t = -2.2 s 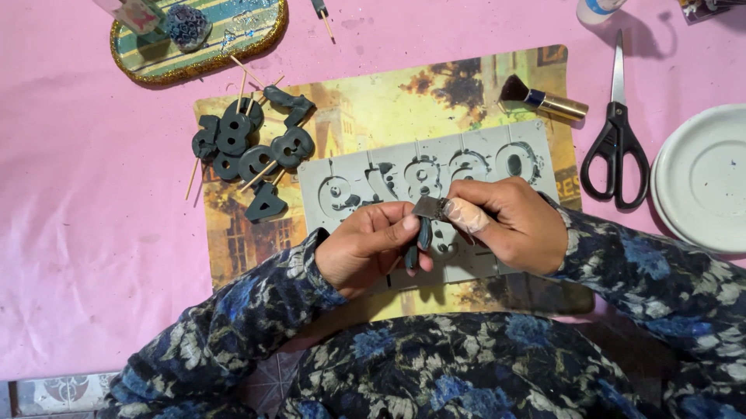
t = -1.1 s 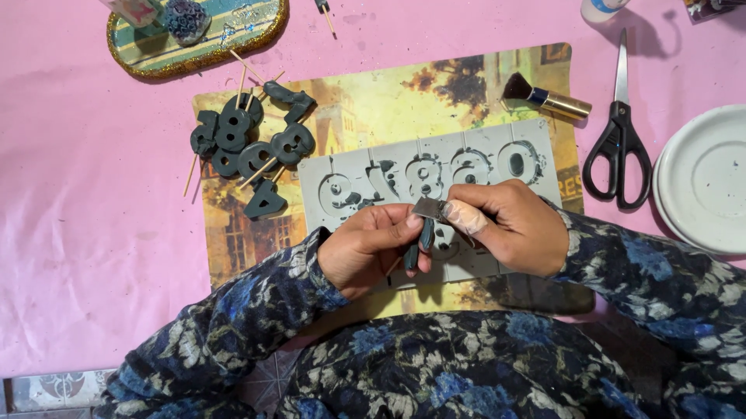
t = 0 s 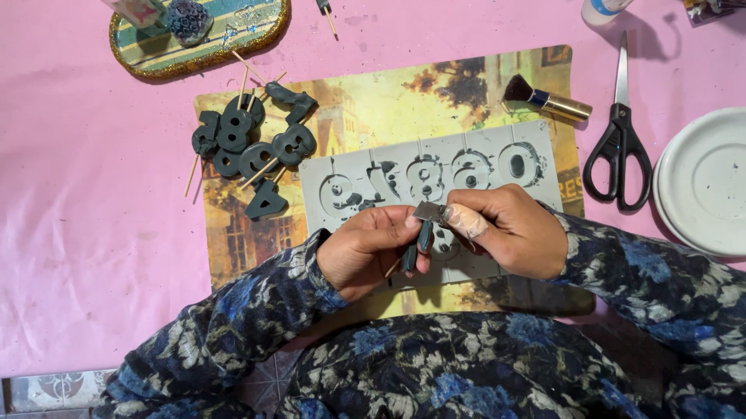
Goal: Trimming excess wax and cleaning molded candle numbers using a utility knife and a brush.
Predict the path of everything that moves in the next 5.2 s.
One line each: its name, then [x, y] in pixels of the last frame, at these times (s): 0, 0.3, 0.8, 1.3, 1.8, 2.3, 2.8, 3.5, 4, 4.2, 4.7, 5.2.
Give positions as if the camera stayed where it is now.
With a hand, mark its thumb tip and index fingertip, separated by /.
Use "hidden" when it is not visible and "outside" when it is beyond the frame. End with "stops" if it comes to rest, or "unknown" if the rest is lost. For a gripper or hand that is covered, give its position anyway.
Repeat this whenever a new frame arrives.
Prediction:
utility knife with red handle: [435, 213] [435, 214] [437, 213] [439, 208] [446, 219] [445, 222] [445, 222] [445, 221] [448, 224] [449, 220] stops
left hand: [420, 218]/[430, 233] [420, 219]/[429, 234] [417, 217]/[426, 232] [416, 217]/[425, 233] [423, 226]/[430, 241] [428, 231]/[434, 247] [424, 228]/[431, 243] [421, 224]/[430, 241] [418, 216]/[427, 232] [409, 210]/[421, 218] [417, 219]/[424, 213] [422, 231]/[430, 225]
right hand: [448, 216]/[467, 241] [450, 217]/[470, 242] [450, 214]/[475, 241] [463, 203]/[433, 205] [463, 219]/[458, 245] [447, 238]/[419, 226] [444, 238]/[417, 228] [448, 239]/[424, 231] [448, 245]/[430, 235] [446, 237]/[457, 243] [451, 234]/[447, 238] [450, 231]/[455, 235]

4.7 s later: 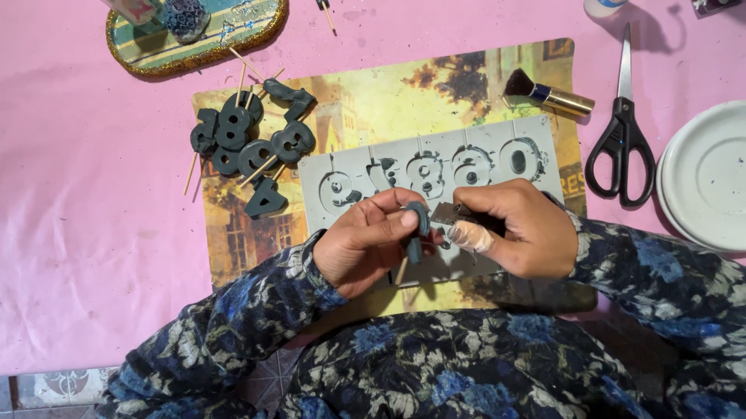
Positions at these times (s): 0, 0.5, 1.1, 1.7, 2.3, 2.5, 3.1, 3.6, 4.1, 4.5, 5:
dark number 2 candle on a stick: [417, 233] [423, 242] [420, 242] [416, 238] [418, 244] [421, 245] [418, 244] [416, 234] [422, 239] [431, 242] [426, 246]
left hand: [416, 215]/[424, 210] [421, 228]/[430, 221] [419, 224]/[428, 218] [419, 221]/[423, 210] [420, 230]/[428, 209] [420, 230]/[430, 211] [417, 228]/[426, 210] [412, 222]/[420, 204] [417, 224]/[424, 203] stops
right hand: [450, 230]/[447, 234] [450, 228]/[454, 232] [443, 237]/[466, 238] [452, 224]/[461, 228] [454, 227]/[447, 226] [452, 232]/[440, 224] [443, 238]/[442, 244] [452, 238]/[443, 230] [462, 216]/[457, 217] [463, 214]/[473, 232] [463, 214]/[471, 232]

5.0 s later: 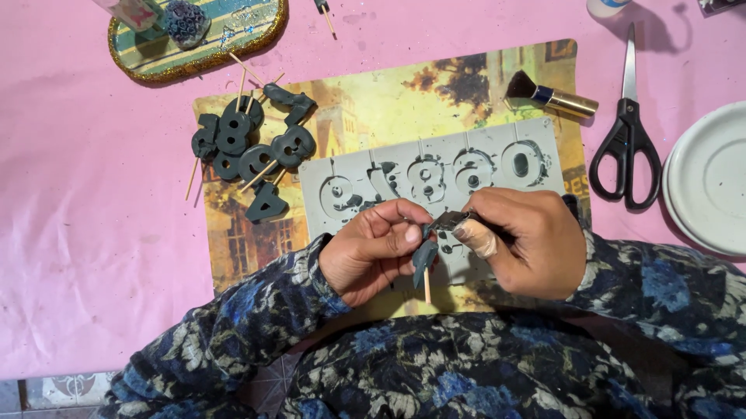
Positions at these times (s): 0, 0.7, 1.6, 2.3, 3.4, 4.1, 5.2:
utility knife with red handle: [453, 219] [457, 202] [454, 216] [450, 223] [458, 206] [456, 223] [446, 218]
dark number 2 candle on a stick: [425, 250] [437, 246] [446, 254] [449, 261] [437, 240] [432, 252] [437, 254]
left hand: [420, 232]/[428, 221] [423, 227]/[420, 209] [427, 241]/[423, 220] [429, 251]/[432, 231] [416, 237]/[417, 216] [410, 243]/[412, 222] [416, 248]/[417, 226]
right hand: [462, 219]/[471, 237] [470, 212]/[477, 223] [463, 212]/[476, 232] [463, 223]/[462, 235] [471, 215]/[447, 193] [467, 246]/[437, 204] [456, 244]/[437, 197]

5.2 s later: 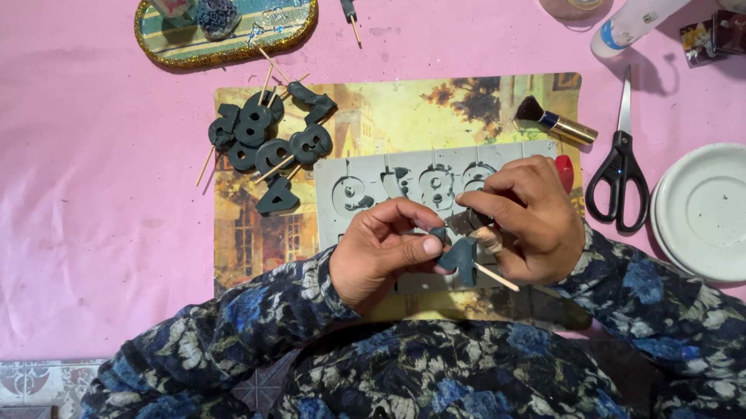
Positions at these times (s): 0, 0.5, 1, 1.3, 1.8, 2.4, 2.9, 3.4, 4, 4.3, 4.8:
utility knife with red handle: [470, 220] [468, 226] [470, 222] [471, 211] [480, 200] [490, 197] [491, 209] [500, 198] [538, 225] [535, 224] [520, 230]
dark number 2 candle on a stick: [457, 255] [456, 252] [454, 247] [456, 247] [444, 225] [439, 204] [436, 201] [446, 207] [458, 221] [458, 223] [447, 211]
left hand: [438, 246]/[438, 227] [436, 244]/[435, 224] [436, 240]/[431, 216] [438, 240]/[427, 219] [428, 223]/[423, 199] [433, 231]/[420, 197] [421, 215]/[415, 199] [429, 231]/[429, 196] [426, 223]/[442, 202] [427, 226]/[442, 203] [431, 225]/[432, 193]
right hand: [480, 244]/[461, 200] [480, 243]/[458, 206] [478, 243]/[459, 208] [480, 231]/[462, 194] [490, 221]/[490, 197] [510, 203]/[520, 203] [489, 212]/[513, 218] [510, 216]/[502, 189] [507, 210]/[498, 201] [509, 214]/[495, 202] [498, 218]/[489, 202]

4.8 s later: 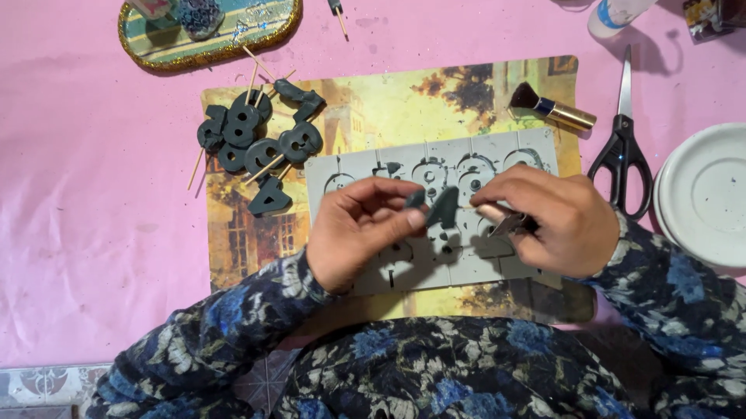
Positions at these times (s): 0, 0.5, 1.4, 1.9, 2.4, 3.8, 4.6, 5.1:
utility knife with red handle: [513, 223] [490, 211] [494, 213] [492, 211] [492, 212] [504, 246] [484, 254] [533, 210]
dark number 2 candle on a stick: [435, 207] [401, 187] stops
dark number 2 candle on a stick: hidden [376, 223] [376, 223] [376, 223] [375, 224] [441, 226] [452, 233] [467, 209]
left hand: [419, 222]/[420, 189] [390, 185]/[382, 166] [337, 216]/[351, 207] [341, 215]/[340, 225] [364, 228]/[356, 221] [419, 229]/[409, 214] [427, 228]/[418, 229] [420, 207]/[435, 197]
right hand: [490, 212]/[480, 196] [503, 213]/[475, 195] [502, 214]/[478, 198] [504, 214]/[479, 197] [503, 214]/[479, 200] [493, 251]/[468, 237] [476, 250]/[478, 242] [499, 238]/[492, 237]

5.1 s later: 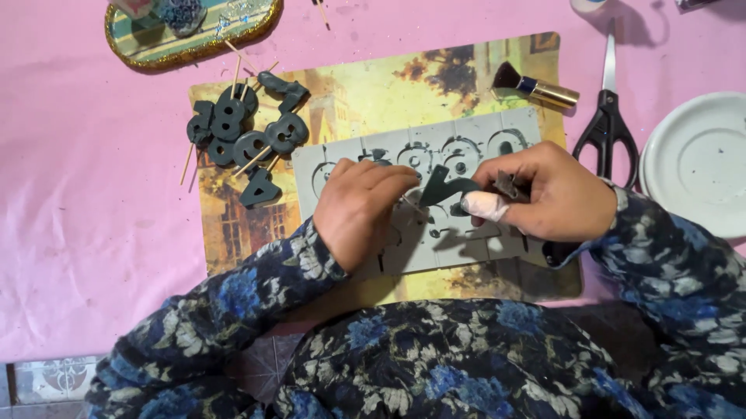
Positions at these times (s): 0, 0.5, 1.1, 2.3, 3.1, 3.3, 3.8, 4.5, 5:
utility knife with red handle: [509, 186] [530, 180] [514, 162] [492, 171] [453, 196] [451, 196] [448, 194] [460, 190] [492, 210]
dark number 2 candle on a stick: [446, 189] [472, 199] [423, 180] [429, 198] [427, 197] [426, 194] [431, 199] [423, 169] [430, 187]
left hand: [401, 189]/[415, 179] [452, 198]/[465, 182] [435, 203]/[435, 181] [431, 203]/[432, 168] [425, 210]/[429, 184] [425, 207]/[426, 191] [430, 211]/[432, 196] [409, 191]/[425, 158] [422, 202]/[431, 170]
right hand: [478, 215]/[470, 215] [479, 198]/[481, 214] [464, 188]/[457, 183] [463, 202]/[460, 186] [459, 204]/[485, 219] [461, 196]/[481, 221] [461, 191]/[479, 218] [459, 205]/[474, 216] [463, 232]/[440, 203]

